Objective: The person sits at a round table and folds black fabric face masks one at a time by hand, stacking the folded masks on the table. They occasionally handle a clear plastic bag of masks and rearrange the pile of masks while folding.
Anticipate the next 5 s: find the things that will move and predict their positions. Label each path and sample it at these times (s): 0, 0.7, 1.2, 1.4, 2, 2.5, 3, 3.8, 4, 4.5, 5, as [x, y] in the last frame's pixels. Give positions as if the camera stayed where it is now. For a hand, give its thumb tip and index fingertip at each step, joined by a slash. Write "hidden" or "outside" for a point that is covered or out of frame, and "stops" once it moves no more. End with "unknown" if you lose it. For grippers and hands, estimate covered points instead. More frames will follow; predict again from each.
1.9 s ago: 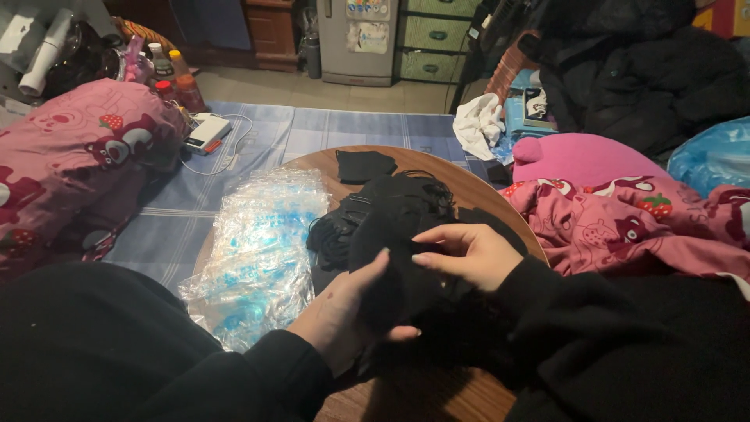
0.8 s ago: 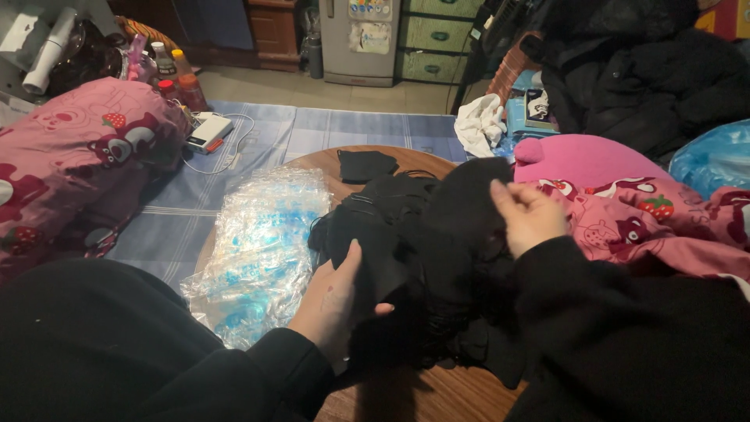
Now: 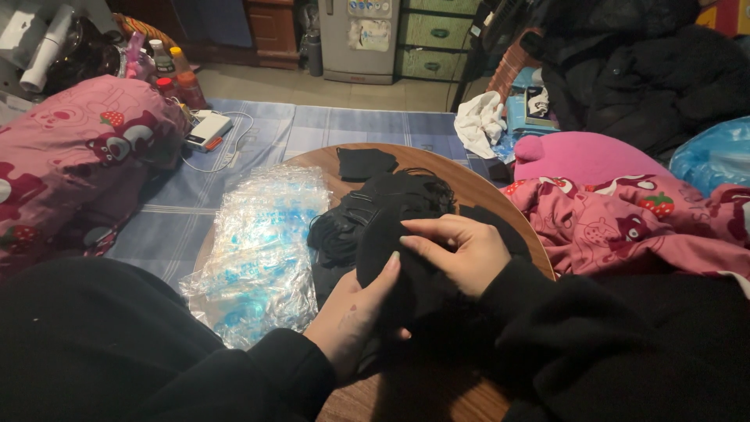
stack of black face masks: [389, 270] [396, 274] [314, 227] [319, 230] [333, 234] [370, 259] [388, 265] [386, 280] [376, 267] [314, 224] [337, 233]
black face mask: hidden hidden [420, 261] [419, 260] [445, 233] [401, 253] hidden hidden hidden hidden hidden
left hand: [395, 256]/[413, 270] [391, 254]/[408, 270] [309, 210]/[321, 231] [304, 223]/[325, 230] [329, 215]/[339, 238] [378, 240]/[402, 259] [390, 252]/[402, 276] [377, 287]/[382, 265] [368, 275]/[369, 255] [313, 206]/[322, 235] [322, 214]/[334, 241]
right hand: [413, 247]/[408, 229] [410, 253]/[408, 236] [422, 278]/[425, 231] [420, 282]/[420, 235] [455, 197]/[463, 206] [418, 239]/[414, 214] [412, 242]/[402, 222] [397, 260]/[380, 227] [406, 253]/[402, 199] [421, 273]/[417, 233] [420, 277]/[418, 245]

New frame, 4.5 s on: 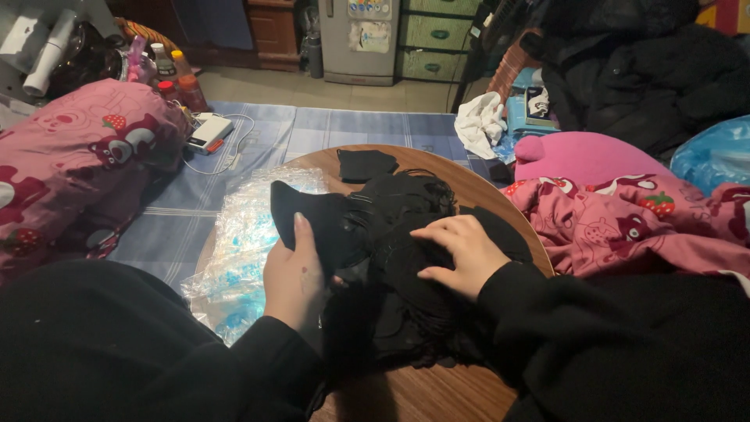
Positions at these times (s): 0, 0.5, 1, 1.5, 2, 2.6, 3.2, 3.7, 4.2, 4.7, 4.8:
stack of black face masks: [314, 225] [337, 234] [338, 235] [357, 244] [377, 265] [394, 268] [400, 283] [396, 273] [316, 227] [349, 240] [350, 243]
black face mask: [412, 260] [420, 269] [422, 270] [442, 237] [411, 263] hidden hidden hidden hidden hidden hidden
left hand: [312, 207]/[322, 236] [321, 216]/[334, 242] [323, 215]/[336, 241] [347, 226]/[364, 243] [365, 227]/[409, 260] [400, 259]/[413, 272] [404, 285]/[413, 295] [383, 288]/[386, 267] [308, 206]/[319, 233] [345, 259]/[337, 237] [347, 264]/[341, 240]
right hand: [421, 274]/[417, 234] [420, 278]/[418, 246] [425, 265]/[424, 247] [448, 197]/[450, 187] [420, 230]/[425, 224] [410, 241]/[410, 239] [400, 254]/[386, 222] [390, 277]/[399, 200] [416, 262]/[418, 236] [419, 281]/[420, 245] [420, 279]/[421, 246]

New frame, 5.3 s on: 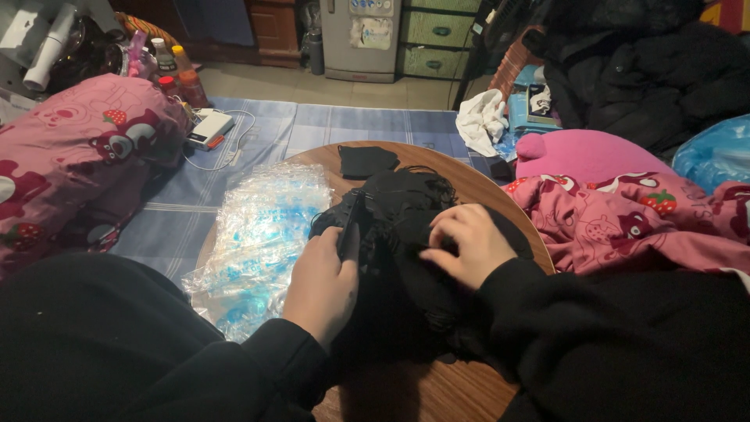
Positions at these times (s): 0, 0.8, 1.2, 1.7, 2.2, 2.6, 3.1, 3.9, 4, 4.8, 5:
stack of black face masks: [352, 237] [377, 254] [394, 261] [395, 266] [393, 278] [357, 234] [326, 226] [329, 226] [331, 225] [381, 253] [389, 257]
black face mask: [431, 267] [408, 253] hidden hidden hidden hidden hidden hidden hidden hidden hidden
black face mask: hidden hidden hidden hidden hidden hidden [424, 265] [441, 259] [450, 236] [401, 252] hidden
left hand: [349, 257]/[343, 236] [384, 235]/[412, 259] [399, 246]/[412, 266] [393, 252]/[405, 270] [400, 277]/[400, 291] [343, 206]/[350, 247] [305, 201]/[332, 237] [302, 206]/[335, 235] [306, 206]/[337, 235] [397, 242]/[415, 259] [399, 245]/[417, 263]
right hand: [427, 254]/[437, 245] [417, 232]/[418, 217] [410, 242]/[407, 225] [411, 236]/[409, 224] [393, 261]/[380, 236] [416, 245]/[415, 219] [423, 286]/[417, 252] [445, 230]/[452, 224] [457, 207]/[457, 207] [413, 233]/[406, 213] [411, 235]/[405, 217]

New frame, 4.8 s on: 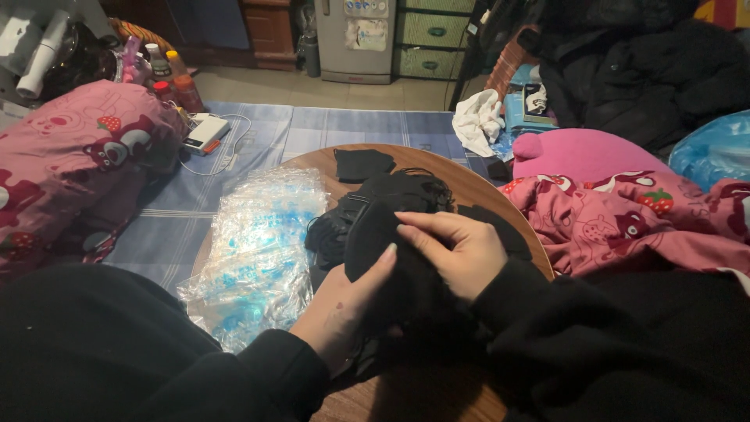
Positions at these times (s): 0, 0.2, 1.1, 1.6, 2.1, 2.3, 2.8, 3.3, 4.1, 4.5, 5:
stack of black face masks: [375, 260] [384, 264] [388, 271] [385, 278] [294, 224] [305, 223] [354, 237] [377, 259] [390, 269] [390, 283] [378, 261]
black face mask: hidden hidden hidden hidden [412, 267] [415, 266] [431, 230] [398, 258] hidden hidden hidden
left hand: [390, 250]/[410, 265] [393, 253]/[412, 269] [391, 261]/[407, 280] [391, 278]/[394, 297] [276, 205]/[306, 227] [284, 208]/[314, 233] [340, 221]/[358, 237] [390, 244]/[409, 263] [395, 260]/[408, 270] [401, 290]/[402, 300] [382, 250]/[386, 294]
right hand: [408, 238]/[401, 219] [406, 241]/[400, 222] [406, 239]/[401, 207] [394, 259]/[381, 216] [416, 290]/[409, 244] [420, 294]/[412, 249] [442, 201]/[444, 199] [408, 243]/[401, 222] [405, 241]/[403, 227] [388, 265]/[374, 245] [399, 258]/[389, 212]

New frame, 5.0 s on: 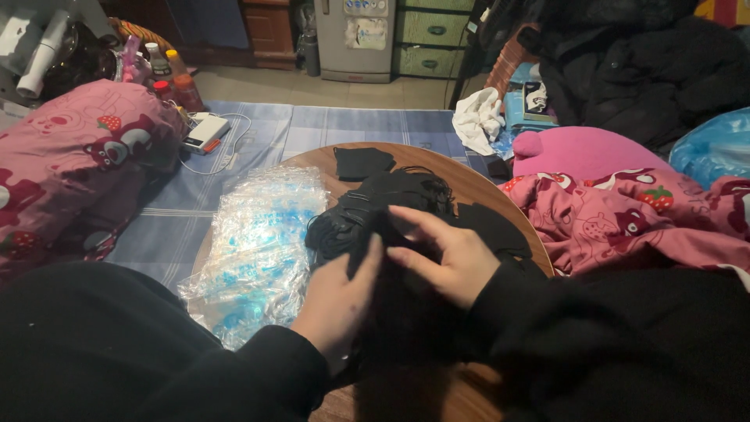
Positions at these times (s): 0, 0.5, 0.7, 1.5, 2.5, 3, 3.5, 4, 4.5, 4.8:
stack of black face masks: [379, 260] [310, 225] [315, 228] [333, 231] [385, 270] [396, 271] [391, 280] [357, 240] [323, 228] [325, 228]
black face mask: hidden [415, 249] [415, 249] [425, 208] [397, 265] hidden hidden hidden hidden hidden
left hand: [383, 249]/[386, 293] [330, 215]/[350, 249] [308, 209]/[335, 241] [307, 208]/[340, 232] [400, 259]/[409, 269] [395, 268]/[406, 281] [399, 286]/[399, 303] [370, 228]/[364, 257] [319, 204]/[319, 234] [316, 207]/[318, 235]
right hand: [399, 257]/[390, 210] [413, 268]/[409, 224] [418, 271]/[416, 228] [456, 188]/[458, 177] [405, 243]/[403, 231] [406, 239]/[406, 219] [387, 271]/[374, 243] [418, 253]/[412, 224] [409, 280]/[421, 233] [419, 272]/[420, 244]

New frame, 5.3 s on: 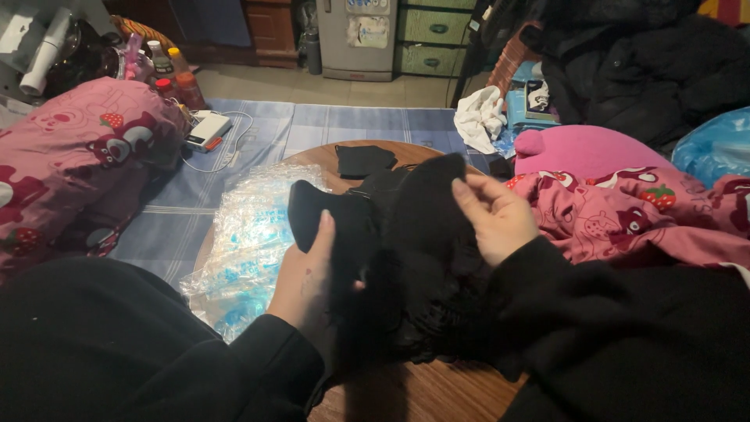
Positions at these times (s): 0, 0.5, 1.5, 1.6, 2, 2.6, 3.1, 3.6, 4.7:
stack of black face masks: [334, 227] [364, 250] [396, 266] [394, 270] [390, 278] [340, 229] [324, 226] [326, 230] [355, 234]
black face mask: [428, 213] [397, 248] hidden hidden hidden hidden hidden hidden hidden
black face mask: hidden hidden hidden hidden hidden hidden [409, 249] [412, 248] [466, 187]
left hand: [336, 201]/[342, 233] [387, 238]/[405, 250] [399, 266]/[411, 277] [398, 287]/[406, 290] [400, 278]/[395, 291] [322, 207]/[341, 234] [321, 188]/[332, 229] [323, 189]/[334, 229] [338, 207]/[377, 221]
right hand: [459, 189]/[459, 183] [415, 232]/[408, 211] [406, 235]/[399, 196] [395, 250]/[380, 207] [383, 273]/[368, 240] [415, 236]/[421, 204] [405, 277]/[418, 227] [411, 271]/[422, 228] [496, 172]/[499, 166]

